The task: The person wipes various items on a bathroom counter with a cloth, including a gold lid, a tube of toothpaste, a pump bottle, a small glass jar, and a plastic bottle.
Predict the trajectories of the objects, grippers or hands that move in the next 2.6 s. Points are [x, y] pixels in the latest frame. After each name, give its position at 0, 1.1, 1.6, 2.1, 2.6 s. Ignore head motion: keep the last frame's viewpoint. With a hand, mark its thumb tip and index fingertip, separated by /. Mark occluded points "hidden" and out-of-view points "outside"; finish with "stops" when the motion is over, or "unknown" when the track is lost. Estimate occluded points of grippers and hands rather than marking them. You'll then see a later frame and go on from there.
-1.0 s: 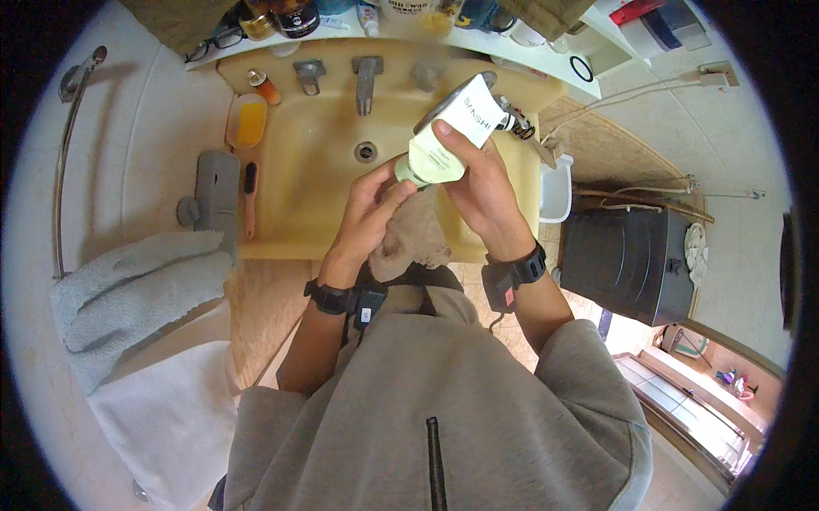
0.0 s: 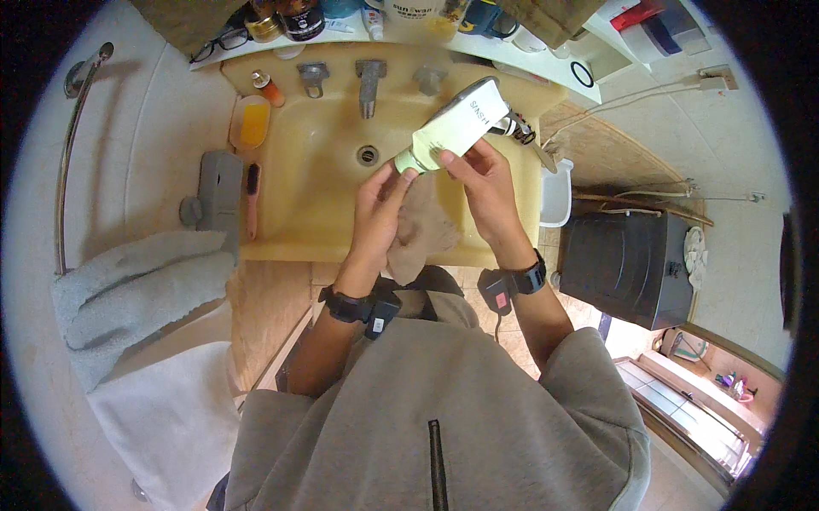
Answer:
pale green and white tube: [453, 126] [508, 47] [496, 32] stops
beige cloth: [418, 230] [422, 233] [406, 236] [396, 230] [366, 238]
left hand: [414, 174]/[416, 160] [413, 179]/[426, 177] [392, 185]/[406, 183] [374, 181]/[393, 181] [341, 211]/[354, 202]
right hand: [441, 153]/[442, 135] [521, 58]/[513, 61] [513, 37]/[516, 38] [512, 45]/[527, 40] [477, 161]/[481, 155]

